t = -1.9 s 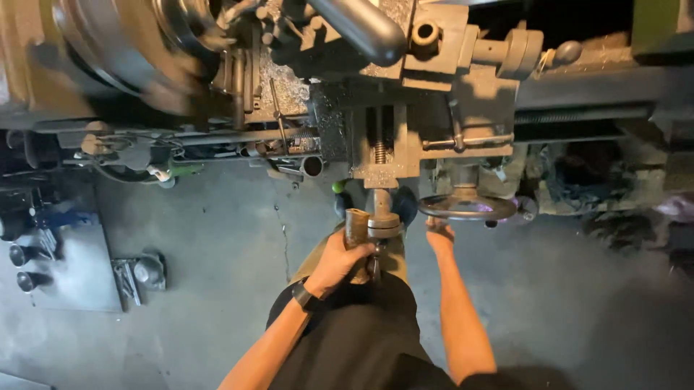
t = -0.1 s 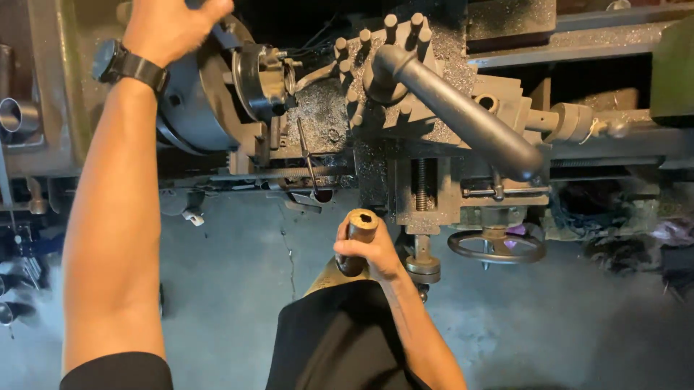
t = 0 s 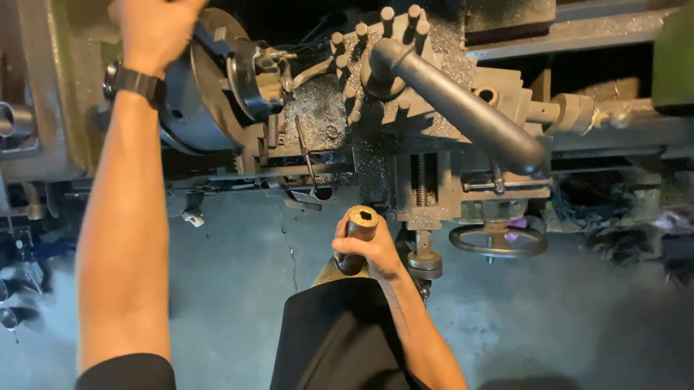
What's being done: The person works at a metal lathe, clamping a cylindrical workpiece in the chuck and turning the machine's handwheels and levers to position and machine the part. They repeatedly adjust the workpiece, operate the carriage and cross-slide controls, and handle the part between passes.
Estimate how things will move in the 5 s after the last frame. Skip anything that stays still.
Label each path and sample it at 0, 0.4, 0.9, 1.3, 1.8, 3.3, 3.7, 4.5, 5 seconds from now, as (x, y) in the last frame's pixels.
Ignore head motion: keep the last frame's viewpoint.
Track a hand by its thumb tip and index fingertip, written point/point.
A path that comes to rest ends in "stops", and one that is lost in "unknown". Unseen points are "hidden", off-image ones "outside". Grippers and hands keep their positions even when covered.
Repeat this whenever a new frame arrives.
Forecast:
brass-colored metal cylinder: (355, 238) (361, 245) (356, 244) (367, 257) (339, 273) outside (222, 153) (436, 167) hidden
round lathe chuck: hidden (182, 72) (185, 79) (186, 74) (148, 87) (258, 79) (225, 71) (175, 58) (210, 55)
right hand: (337, 246)/(344, 236) (342, 249)/(349, 240) (337, 247)/(344, 239) (347, 257)/(354, 249) (327, 269)/(334, 257) (56, 36)/(56, 22) (241, 147)/(253, 145) (419, 177)/(444, 167) (184, 42)/outside

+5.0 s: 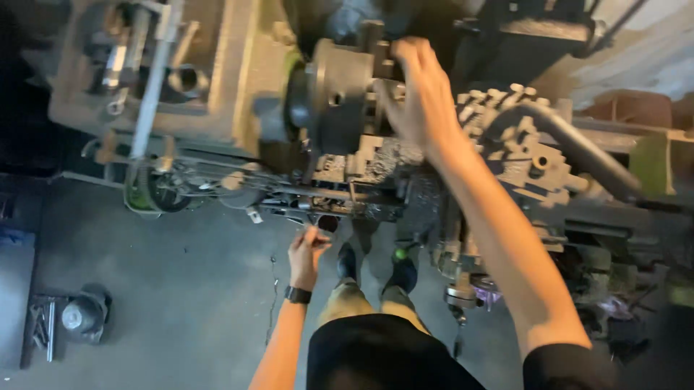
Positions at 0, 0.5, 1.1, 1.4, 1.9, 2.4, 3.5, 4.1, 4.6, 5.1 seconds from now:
spoked carriage handwheel: (524, 284) (524, 284) (524, 284) (504, 284) (461, 286) (464, 285) (481, 280) (475, 281) (473, 280) (480, 281)
cross-slide crank with dial: (461, 297) (461, 297) (454, 294) (451, 293) (447, 294) (448, 289) (447, 292) (453, 293) (442, 293) (448, 293)
left hand: (315, 230)/(321, 232) (268, 209)/(281, 211) (325, 233)/(342, 239) (426, 301)/(411, 289) (439, 321)/(429, 317) (442, 307)/(442, 325) (447, 297)/(438, 292) (440, 308)/(421, 295) (439, 308)/(420, 302) (446, 307)/(436, 305)

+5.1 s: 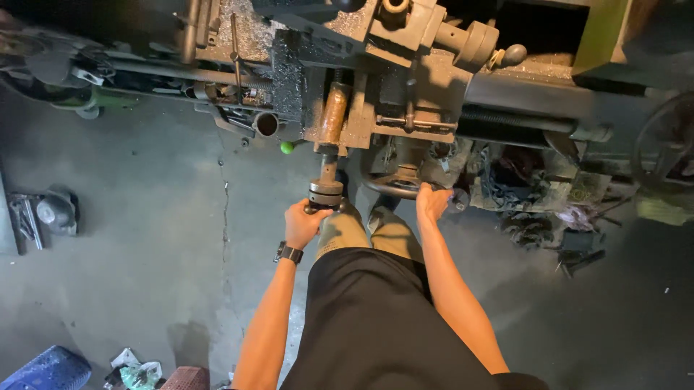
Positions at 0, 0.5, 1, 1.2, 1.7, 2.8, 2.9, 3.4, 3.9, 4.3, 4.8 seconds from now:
T-handle socket wrench: (410, 109) (410, 109) (410, 109) (410, 109) (410, 109) (484, 105) (558, 103) outside outside outside outside
spoked carriage handwheel: (403, 187) (406, 186) (407, 185) (408, 186) (409, 186) (412, 181) (413, 172) (420, 177) (414, 185) (413, 191) (413, 193)
cross-slide crank with dial: (325, 194) (327, 192) (326, 191) (327, 191) (326, 193) (336, 181) (336, 181) (336, 181) (336, 181) (336, 181) hidden
left hand: (330, 210)/(323, 208) (332, 207)/(322, 205) (326, 198)/(335, 194) (327, 199)/(335, 194) (326, 201)/(332, 198) (384, 175)/(371, 152) (403, 159)/(393, 136) (425, 132)/(422, 115) (414, 134)/(410, 121) (409, 138)/(406, 126) (406, 135)/(404, 125)
right hand: (424, 185)/(445, 188) (428, 183)/(446, 188) (428, 183)/(450, 187) (432, 182)/(448, 188) (441, 182)/(437, 187) (476, 128)/(481, 111) (537, 112)/(546, 103) outside outside outside outside

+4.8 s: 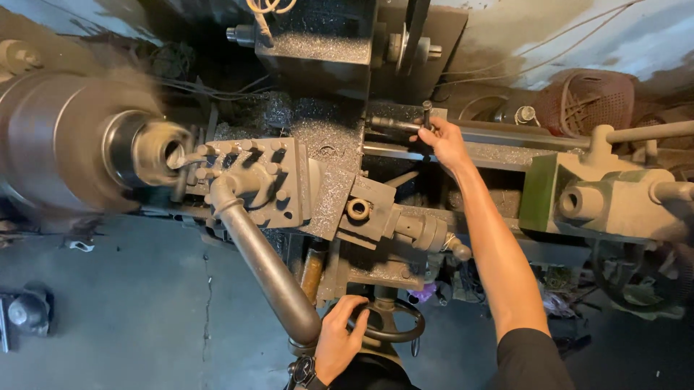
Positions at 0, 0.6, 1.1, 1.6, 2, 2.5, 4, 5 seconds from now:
brass-colored metal cylinder: (312, 275) (312, 275) (312, 275) (312, 275) (312, 275) (294, 285) (249, 192) (249, 192)
T-handle socket wrench: (407, 126) (415, 125) (405, 127) (460, 141) (429, 259) (383, 246) (390, 235) (390, 235)
spoked carriage handwheel: (385, 319) (385, 319) (386, 321) (387, 316) (388, 297) (388, 297) (385, 282) (386, 298)
left hand: (367, 313)/(365, 300) (363, 313)/(361, 302) (364, 314)/(363, 303) (360, 314)/(358, 303) (322, 285)/(299, 273) (302, 297)/(284, 294) (312, 316)/(304, 301) (390, 283)/(352, 281)
right hand: (420, 129)/(415, 122) (432, 122)/(424, 120) (424, 122)/(417, 126) (471, 151)/(470, 144) (412, 297)/(415, 281) (365, 282)/(364, 273) (425, 272)/(413, 273) (391, 310)/(410, 300)

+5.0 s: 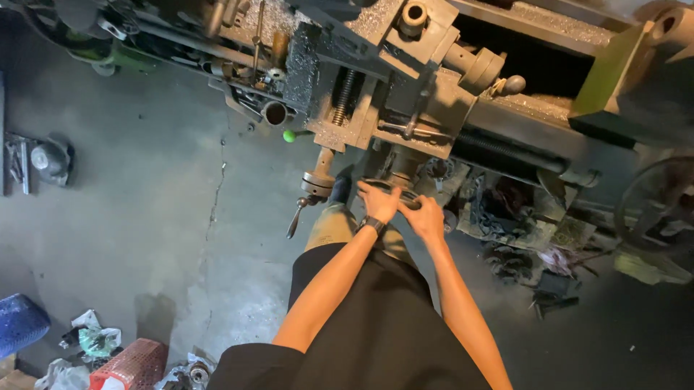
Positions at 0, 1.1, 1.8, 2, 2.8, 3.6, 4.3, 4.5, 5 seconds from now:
left hand: (398, 188)/(359, 182) (387, 184)/(355, 180) (347, 185)/(329, 163) (327, 186)/(311, 175) (328, 185)/(330, 184) (382, 201)/(372, 188) (402, 207)/(389, 192) (406, 208)/(394, 193) (391, 204)/(382, 191)
right hand: (395, 206)/(416, 205) (395, 202)/(415, 194) (391, 198)/(415, 197) (378, 195)/(405, 199) (417, 184)/(437, 191) (426, 196)/(428, 189) (425, 188)/(427, 195) (413, 187)/(430, 193) (423, 193)/(428, 187)

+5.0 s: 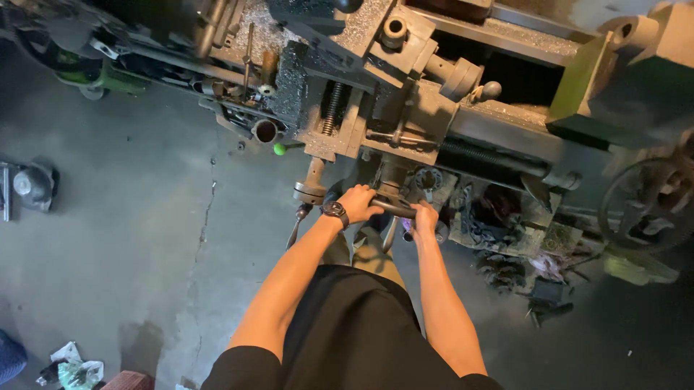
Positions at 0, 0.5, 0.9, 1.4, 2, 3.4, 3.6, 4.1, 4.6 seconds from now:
left hand: (382, 211)/(373, 200) (397, 215)/(385, 203) (404, 217)/(393, 206) (389, 225)/(389, 215) (396, 202)/(353, 195) (366, 190)/(349, 192) (360, 191)/(351, 194) (361, 194)/(351, 195) (309, 210)/(293, 185)
right hand: (414, 203)/(418, 197) (420, 198)/(416, 203) (411, 200)/(410, 203) (415, 200)/(410, 204) (397, 215)/(406, 208) (394, 212)/(407, 208) (412, 217)/(418, 202) (396, 215)/(414, 210) (389, 210)/(416, 211)

